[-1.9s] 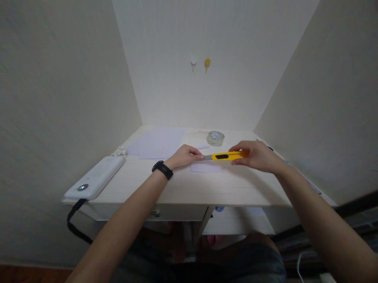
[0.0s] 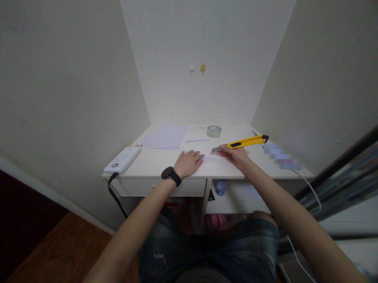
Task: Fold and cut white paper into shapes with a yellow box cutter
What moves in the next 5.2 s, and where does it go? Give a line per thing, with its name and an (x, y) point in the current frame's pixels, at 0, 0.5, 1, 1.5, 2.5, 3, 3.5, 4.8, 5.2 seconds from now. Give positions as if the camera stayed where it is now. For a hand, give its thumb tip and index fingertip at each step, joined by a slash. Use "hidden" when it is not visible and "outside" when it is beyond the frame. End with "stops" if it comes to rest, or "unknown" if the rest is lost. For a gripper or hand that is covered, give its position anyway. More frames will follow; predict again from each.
folded white paper: (204, 160) (199, 159) (199, 159) (197, 160) (197, 160) (196, 160) (197, 160) (196, 160) (192, 165)
right hand: (220, 147)/(222, 147) (219, 152)/(221, 150) (219, 150)/(220, 150) (218, 152)/(218, 152) (216, 155)/(217, 153) (214, 155)/(216, 154) stops

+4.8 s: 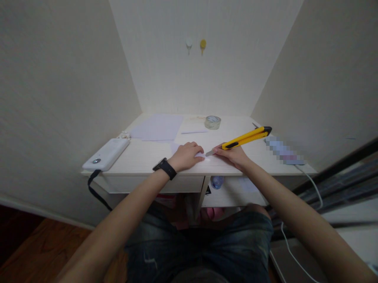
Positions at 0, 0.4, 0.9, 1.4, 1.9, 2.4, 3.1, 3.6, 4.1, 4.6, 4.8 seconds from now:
yellow box cutter: (243, 139) (242, 140) (242, 140) (243, 140) (242, 140) (243, 140) (243, 139) (243, 140) (244, 142) (251, 138) (255, 140)
folded white paper: (193, 155) (187, 160) (189, 155) (189, 155) (188, 155) (189, 155) (189, 156) (188, 156) (188, 154) (188, 156) (192, 150)
left hand: (203, 158)/(202, 154) (201, 161)/(197, 153) (202, 156)/(200, 155) (203, 155)/(201, 157) (202, 155)/(202, 157) (202, 155)/(202, 156) (203, 155)/(203, 156) (203, 154)/(202, 156) (203, 155)/(202, 155) (202, 155)/(202, 154) (204, 143)/(203, 141)
right hand: (213, 151)/(214, 150) (213, 151)/(213, 151) (213, 152)/(213, 151) (213, 152)/(213, 151) (213, 152)/(213, 151) (213, 152)/(213, 151) (213, 152)/(213, 151) (212, 151)/(213, 152) (211, 150)/(211, 151) (220, 144)/(222, 143) (228, 138)/(230, 138)

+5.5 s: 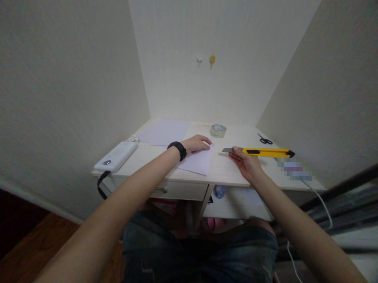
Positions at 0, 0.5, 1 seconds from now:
left hand: (211, 150)/(212, 146) (201, 140)/(201, 137) (208, 158)/(206, 152)
right hand: (234, 148)/(237, 148) (234, 148)/(237, 148) (226, 154)/(228, 153)

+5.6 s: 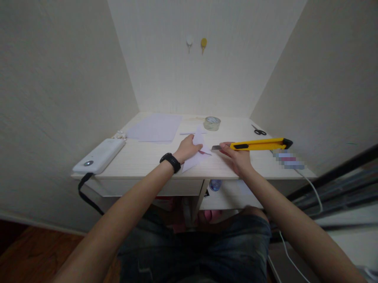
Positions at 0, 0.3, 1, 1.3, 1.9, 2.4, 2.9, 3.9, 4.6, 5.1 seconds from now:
yellow box cutter: (255, 145) (255, 146) (251, 147) (250, 147) (250, 147) (249, 146) stops
left hand: (202, 145)/(199, 140) (207, 150)/(204, 141) (205, 155)/(201, 147) (203, 153)/(201, 147) (202, 151)/(198, 144) (200, 151)/(195, 144) (200, 150)/(195, 143) (206, 148)/(201, 138) (206, 149)/(203, 143) (202, 154)/(201, 149)

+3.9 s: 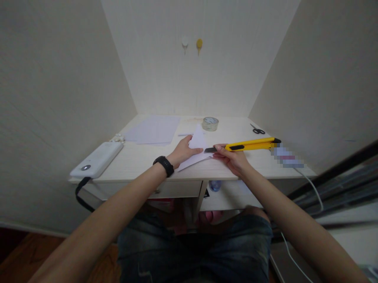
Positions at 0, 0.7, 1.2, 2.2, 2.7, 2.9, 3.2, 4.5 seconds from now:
folded white paper: (196, 150) (196, 152) (194, 154) (195, 164) (198, 163) stops
left hand: (204, 149)/(199, 139) (204, 150)/(201, 144) (200, 155)/(199, 150) (200, 170)/(199, 164) (202, 169)/(197, 164) (199, 167)/(196, 164) (195, 166)/(198, 162) (198, 161)/(195, 163)

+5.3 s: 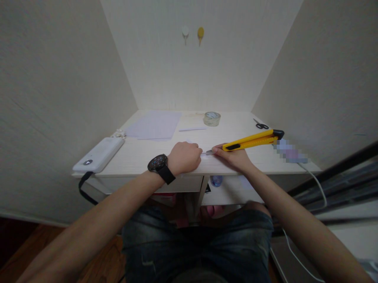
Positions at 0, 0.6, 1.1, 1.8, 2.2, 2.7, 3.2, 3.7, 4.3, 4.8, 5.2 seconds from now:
left hand: (199, 155)/(195, 157) (200, 157)/(195, 158) (197, 153)/(194, 142) (198, 148)/(194, 148) (197, 148)/(191, 150) (197, 148)/(191, 150) (197, 148)/(190, 149) (200, 150)/(198, 147) (203, 156)/(202, 149) (203, 153)/(202, 147) (203, 152)/(202, 147)

